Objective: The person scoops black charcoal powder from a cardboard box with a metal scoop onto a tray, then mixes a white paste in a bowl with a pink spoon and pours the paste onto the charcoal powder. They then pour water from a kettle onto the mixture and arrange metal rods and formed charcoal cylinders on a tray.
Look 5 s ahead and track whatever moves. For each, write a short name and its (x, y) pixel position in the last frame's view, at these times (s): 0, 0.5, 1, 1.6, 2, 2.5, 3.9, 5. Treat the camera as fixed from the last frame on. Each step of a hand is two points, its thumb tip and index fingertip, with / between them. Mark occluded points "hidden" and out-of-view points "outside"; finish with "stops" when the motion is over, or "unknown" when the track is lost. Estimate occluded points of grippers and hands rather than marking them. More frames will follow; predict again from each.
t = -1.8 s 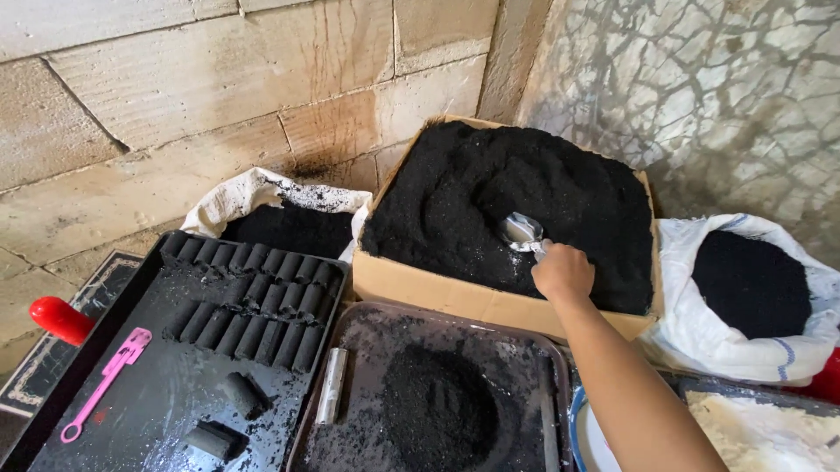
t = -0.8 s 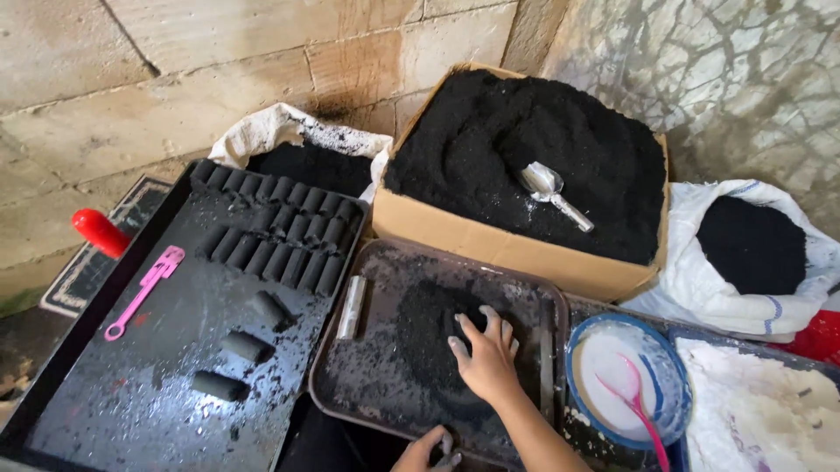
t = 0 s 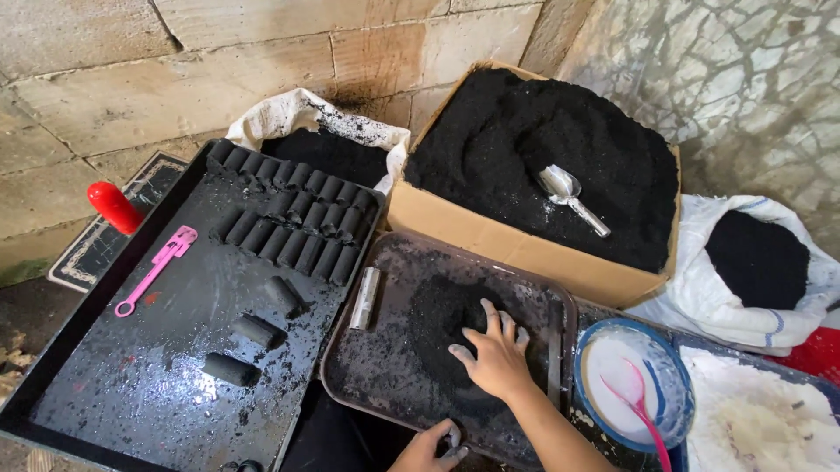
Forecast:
left hand: (467, 449)/(454, 447) (468, 449)/(457, 446) (467, 448)/(460, 446) (468, 449)/(457, 445) (468, 447)/(454, 444) (468, 450)/(467, 446) (476, 452)/(463, 449) (565, 427)/(551, 431)
right hand: (452, 348)/(461, 338) (453, 340)/(467, 334) (453, 344)/(466, 328) (441, 348)/(455, 328) (444, 344)/(457, 322) (440, 353)/(452, 327) (504, 373)/(497, 371) (632, 424)/(632, 397)

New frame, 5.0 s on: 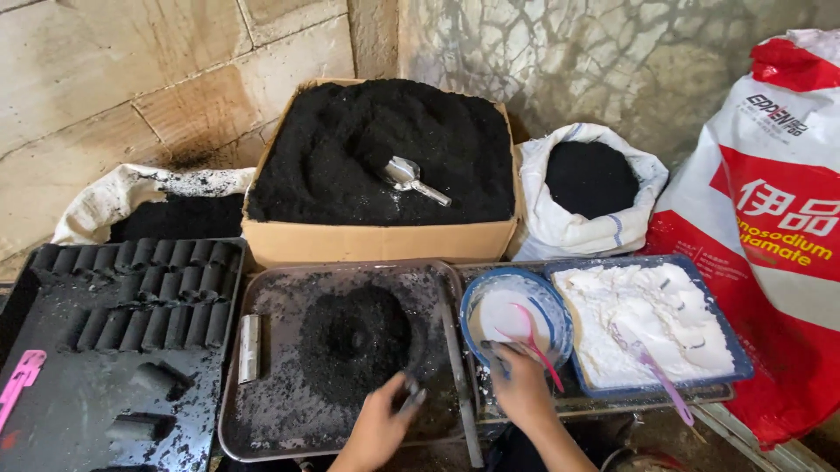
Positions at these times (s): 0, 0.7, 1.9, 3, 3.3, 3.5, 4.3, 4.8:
blue bowl of white paste: (516, 321) (520, 324) (460, 296) (325, 271) (315, 265) (308, 265) stops
pink spoon: (533, 345) (537, 347) (481, 300) (370, 293) (373, 274) (363, 287) (354, 290) (346, 300)
left hand: (425, 394)/(412, 404) (485, 310)/(463, 296) (399, 309)/(402, 307) (251, 299)/(239, 281) (242, 300)/(225, 285) (235, 296)/(217, 281) (234, 304)/(219, 289) (242, 299)/(236, 288)
right hand: (489, 364)/(488, 341) (554, 375)/(571, 364) (487, 318)/(500, 348) (362, 333)/(365, 322) (362, 314)/(369, 307) (344, 310)/(357, 329) (328, 316)/(344, 323) (324, 309)/(336, 332)

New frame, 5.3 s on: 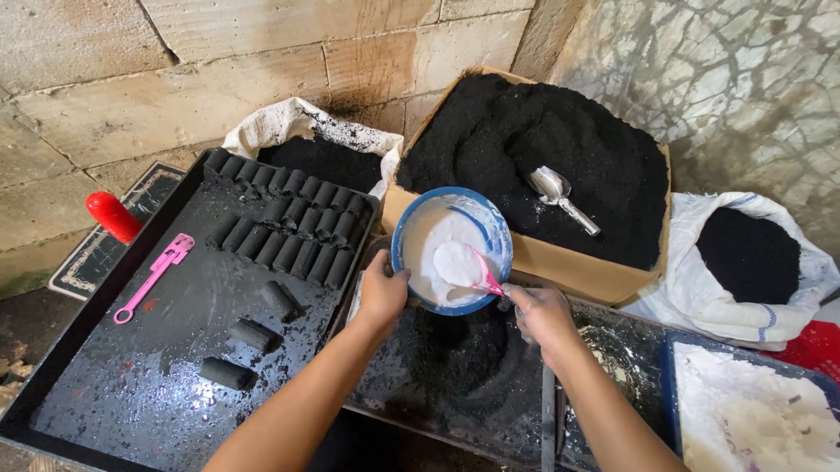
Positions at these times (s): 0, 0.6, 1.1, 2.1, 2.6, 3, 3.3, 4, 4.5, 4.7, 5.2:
blue bowl of white paste: (451, 250) (438, 235) (440, 234) (439, 233) (446, 236) (461, 228) (466, 231) (467, 233) (468, 229) (470, 229) (474, 233)
pink spoon: (480, 277) (486, 259) (491, 257) (486, 261) (469, 274) (491, 262) (497, 270) (490, 277) (497, 274) (501, 270) (503, 267)
left hand: (407, 268)/(387, 252) (391, 250)/(375, 236) (394, 252)/(378, 240) (392, 250)/(376, 234) (396, 253)/(385, 234) (408, 245)/(389, 225) (415, 246)/(396, 226) (411, 247)/(412, 236) (413, 245)/(408, 228) stops
right hand: (505, 286)/(521, 317) (512, 266)/(528, 296) (513, 257)/(530, 284) (513, 268)/(530, 300) (487, 280)/(496, 314) (510, 279)/(516, 313) (513, 288)/(526, 294) (513, 292)/(531, 304) (524, 289)/(540, 299) (524, 285)/(543, 300) (526, 286)/(550, 302)

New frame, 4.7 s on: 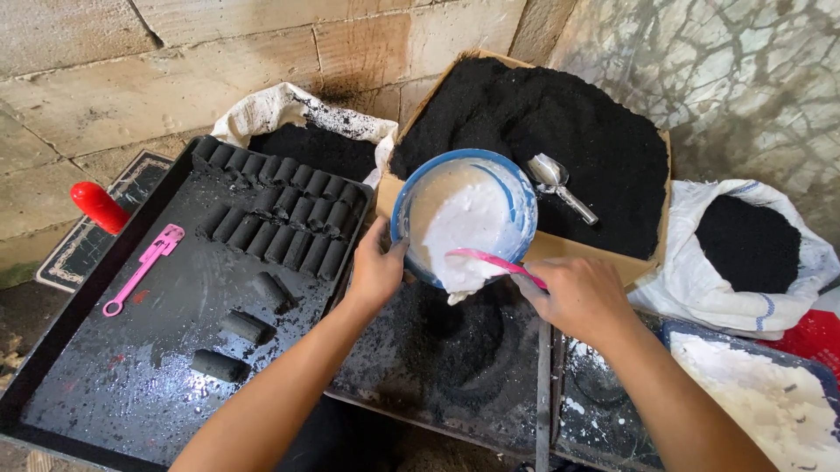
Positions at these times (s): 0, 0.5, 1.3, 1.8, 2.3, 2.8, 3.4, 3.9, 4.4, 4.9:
blue bowl of white paste: (463, 219) (468, 223) (474, 232) stops
pink spoon: (495, 261) (497, 259) (485, 278) (490, 278) (481, 268) (491, 270) (499, 273) (474, 274) (487, 282) (476, 279)
left hand: (405, 236)/(395, 217) (410, 239)/(393, 215) (413, 240)/(418, 233) (411, 242)/(415, 234) (411, 241)/(414, 234) (408, 239)/(412, 234) (408, 242)/(411, 240) (412, 241)/(416, 233) (409, 243)/(413, 236) (407, 243)/(413, 240)
right hand: (518, 276)/(539, 292) (521, 277)/(546, 294) (510, 298)/(532, 307) (512, 301)/(530, 310) (512, 290)/(514, 285) (525, 291)/(527, 284) (533, 293)/(543, 300) (494, 304)/(504, 309) (530, 305)/(521, 296) (518, 296)/(511, 293)

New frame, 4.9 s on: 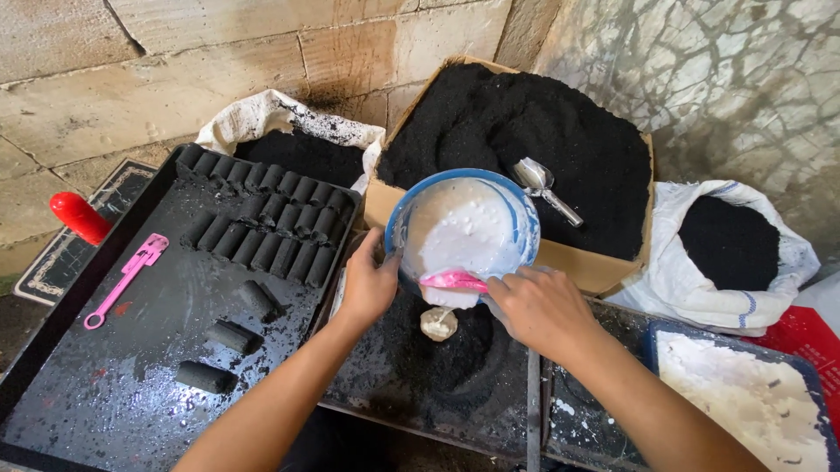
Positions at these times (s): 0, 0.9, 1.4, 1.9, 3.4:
pink spoon: (462, 282) (491, 265) (452, 286) (469, 294) (442, 286)
right hand: (504, 298)/(496, 295) (502, 315)/(512, 319) (476, 317)/(485, 300) (516, 324)/(504, 306) (463, 323)/(470, 312)

